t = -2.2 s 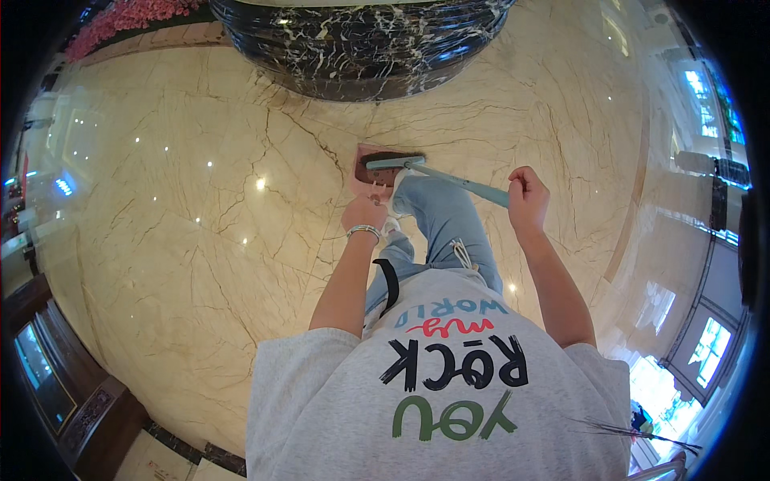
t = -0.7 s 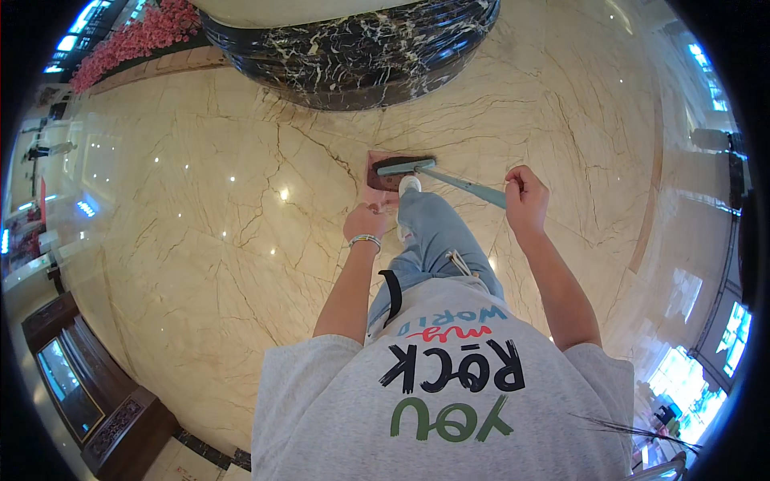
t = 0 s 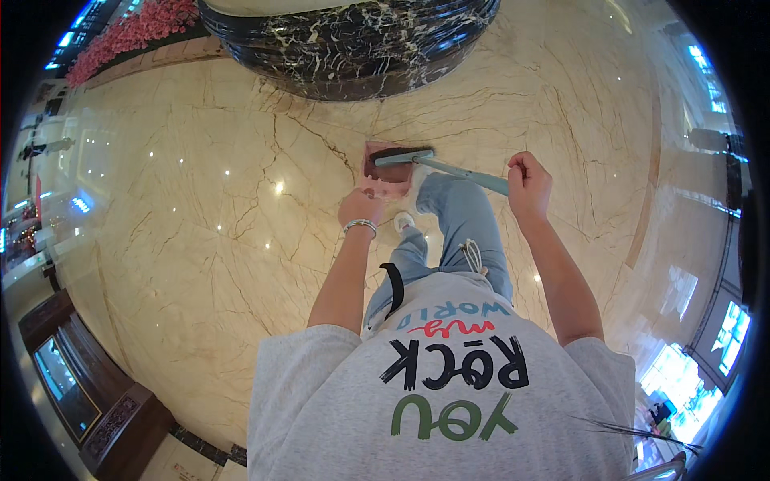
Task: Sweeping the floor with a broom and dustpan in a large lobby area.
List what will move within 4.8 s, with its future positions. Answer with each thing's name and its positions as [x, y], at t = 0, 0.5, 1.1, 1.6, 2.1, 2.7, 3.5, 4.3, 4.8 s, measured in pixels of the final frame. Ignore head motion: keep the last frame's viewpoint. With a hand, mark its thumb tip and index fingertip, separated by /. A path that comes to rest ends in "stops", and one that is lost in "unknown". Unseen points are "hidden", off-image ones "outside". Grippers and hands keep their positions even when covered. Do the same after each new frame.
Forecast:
light blue broom: [448, 168] [453, 172] [445, 173] [444, 171] [441, 159] [432, 148] [432, 154] [440, 155] [421, 161]
pink long-handled dustpan: [386, 174] [388, 175] [380, 182] [378, 179] [369, 172] [375, 168] [378, 167] [380, 164] [364, 177]
left hand: [374, 191]/[368, 197] [382, 192]/[372, 199] [370, 195]/[364, 197] [373, 196]/[367, 196] [373, 197]/[367, 199] [385, 195]/[377, 200] [383, 195]/[374, 199] [381, 190]/[377, 189] [379, 183]/[362, 174]
right hand: [516, 167]/[514, 166] [527, 177]/[525, 176] [531, 164]/[527, 165] [533, 162]/[530, 161] [530, 148]/[526, 147] [513, 133]/[509, 134] [506, 149]/[503, 150] stops

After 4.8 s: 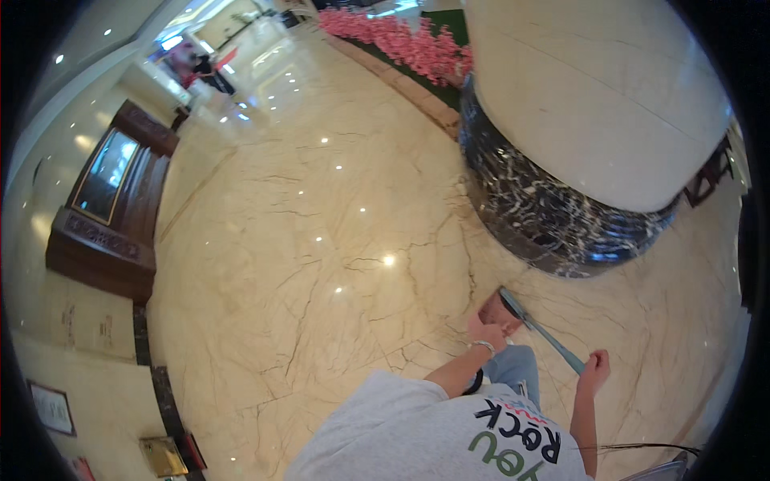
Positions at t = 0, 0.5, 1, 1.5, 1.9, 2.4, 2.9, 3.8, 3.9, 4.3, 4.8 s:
light blue broom: [544, 333] [547, 331] [546, 325] [551, 321] [556, 315] [558, 311] [554, 314] [554, 326] [553, 327] [545, 331] [546, 327]
pink long-handled dustpan: [496, 315] [498, 312] [500, 309] [509, 307] [515, 305] [514, 302] [508, 310] [504, 319] stops
left hand: [502, 327]/[495, 313] [509, 334]/[503, 332] [504, 326]/[497, 319] [501, 333]/[496, 333] [501, 332]/[500, 330] [502, 330]/[498, 329] [495, 316]/[489, 316] [497, 331]/[490, 330] stops
right hand: [594, 358]/[592, 358] [594, 354]/[592, 354] [591, 355]/[590, 353] [593, 353]/[591, 352] [594, 350]/[592, 347] [598, 342]/[595, 339] [604, 334]/[602, 332] [609, 340]/[607, 339] [608, 341]/[606, 341] [604, 346]/[602, 345] [602, 349]/[600, 347]

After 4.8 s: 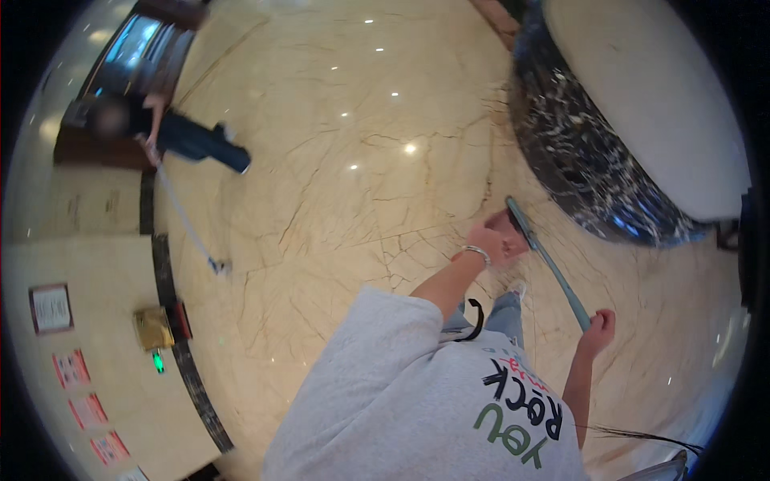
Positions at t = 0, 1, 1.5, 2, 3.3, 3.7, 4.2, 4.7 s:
light blue broom: [550, 263] [561, 261] [565, 255] [552, 272] [542, 285] [534, 289] [545, 282] [554, 276]
pink long-handled dustpan: [504, 236] [521, 233] [523, 231] [527, 237] [521, 239] [521, 238] [513, 245] [511, 242]
left hand: [505, 257]/[495, 245] [492, 243]/[485, 239] [490, 239]/[485, 236] [488, 252]/[482, 250] [493, 249]/[487, 245] [493, 236]/[486, 234] [491, 257]/[484, 254] [493, 262]/[483, 263]
right hand: [597, 317]/[596, 313] [583, 319]/[584, 318] [589, 307]/[591, 306] [553, 361]/[561, 346] [516, 356]/[523, 355] [521, 371]/[524, 369] [558, 337]/[556, 340] [584, 302]/[585, 303]

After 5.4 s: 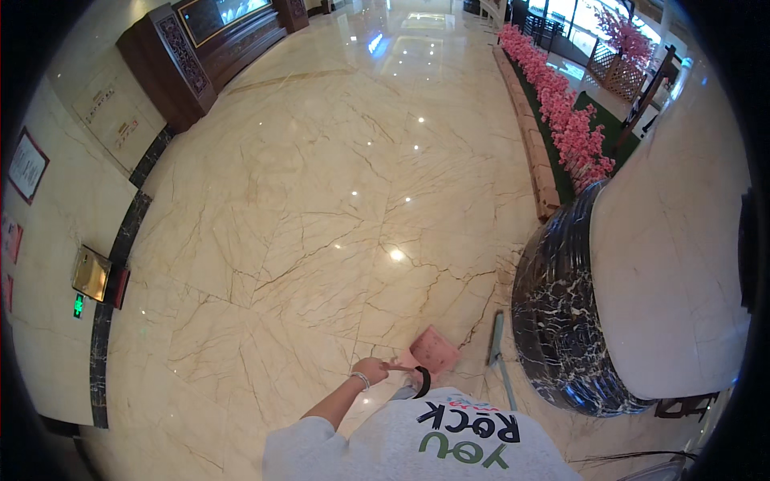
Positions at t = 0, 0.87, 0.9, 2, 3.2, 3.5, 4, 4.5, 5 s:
light blue broom: [505, 379] [518, 279] [519, 275] [541, 194] [537, 170] [529, 172] [513, 170] [503, 156] [533, 169]
pink long-handled dustpan: [433, 352] [413, 244] [417, 240] [493, 137] [498, 129] stops
left hand: [387, 374]/[382, 372] [362, 263]/[361, 264] [364, 258]/[363, 258] [467, 137]/[461, 139] [469, 125]/[465, 125] stops
right hand: [530, 414]/[531, 417] [532, 328]/[535, 331] [532, 324]/[535, 327] [548, 216]/[549, 219] [547, 184]/[550, 189] [538, 189]/[541, 195] [513, 186]/[516, 189] [520, 174]/[522, 177] [533, 181]/[534, 183]

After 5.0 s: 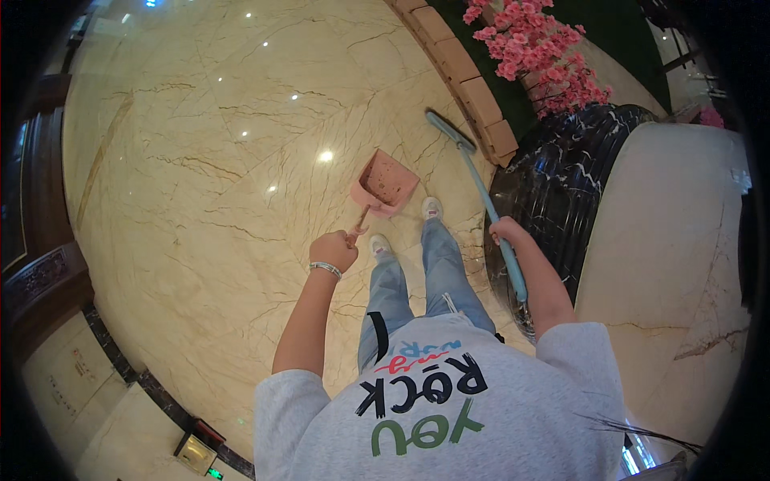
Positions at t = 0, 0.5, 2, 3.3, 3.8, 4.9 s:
light blue broom: [481, 189] [420, 220] [405, 51] [401, 44] [403, 35] [388, 40]
pink long-handled dustpan: [384, 184] [375, 194] [294, 54] [285, 22] [291, 20] [300, 19]
left hand: [348, 246]/[342, 247] [351, 241]/[346, 244] [244, 134]/[242, 139] [240, 60]/[237, 67] [248, 55]/[244, 61] [246, 53]/[242, 59]
right hand: [489, 232]/[491, 234] [440, 271]/[441, 273] [426, 78]/[433, 85] [444, 86]/[454, 101] [446, 84]/[456, 96] [423, 81]/[422, 100]

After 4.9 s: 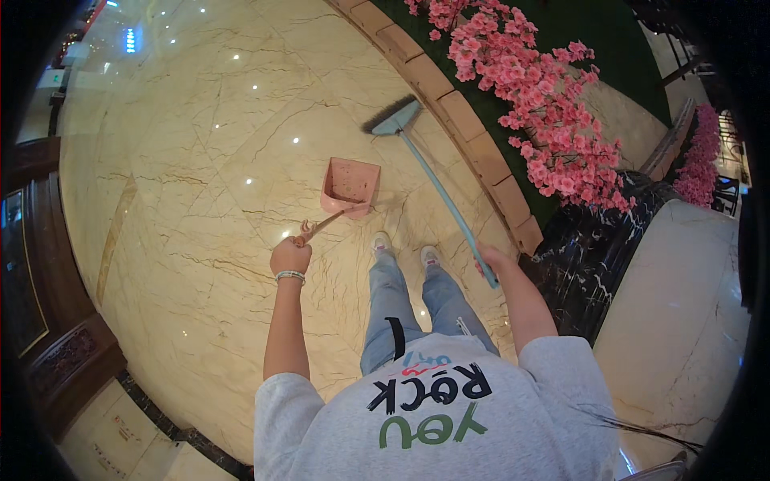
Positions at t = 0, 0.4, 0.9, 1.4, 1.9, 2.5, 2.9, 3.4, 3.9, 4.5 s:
light blue broom: [436, 183] [465, 244] [500, 236] [487, 235] [436, 269] [458, 268] [476, 263] [477, 234] [461, 202] [391, 144]
pink long-handled dustpan: [350, 186] [357, 197] [378, 214] [393, 229] [386, 237] [387, 244] [384, 241] [337, 214] [299, 149] [236, 103]
left hand: [303, 246]/[298, 247] [312, 247]/[307, 247] [329, 276]/[324, 274] [355, 277]/[348, 277] [348, 268]/[340, 269] [340, 267]/[334, 267] [303, 282]/[301, 277] [276, 266]/[276, 266] [234, 213]/[232, 213] [200, 185]/[201, 186]
right hand: [477, 240]/[476, 259] [508, 310]/[506, 327] [545, 298]/[553, 299] [512, 290]/[514, 286] [465, 319]/[468, 316] [497, 318]/[500, 315] [500, 306]/[503, 307] [499, 282]/[502, 282] [471, 229]/[472, 231] [431, 174]/[440, 187]

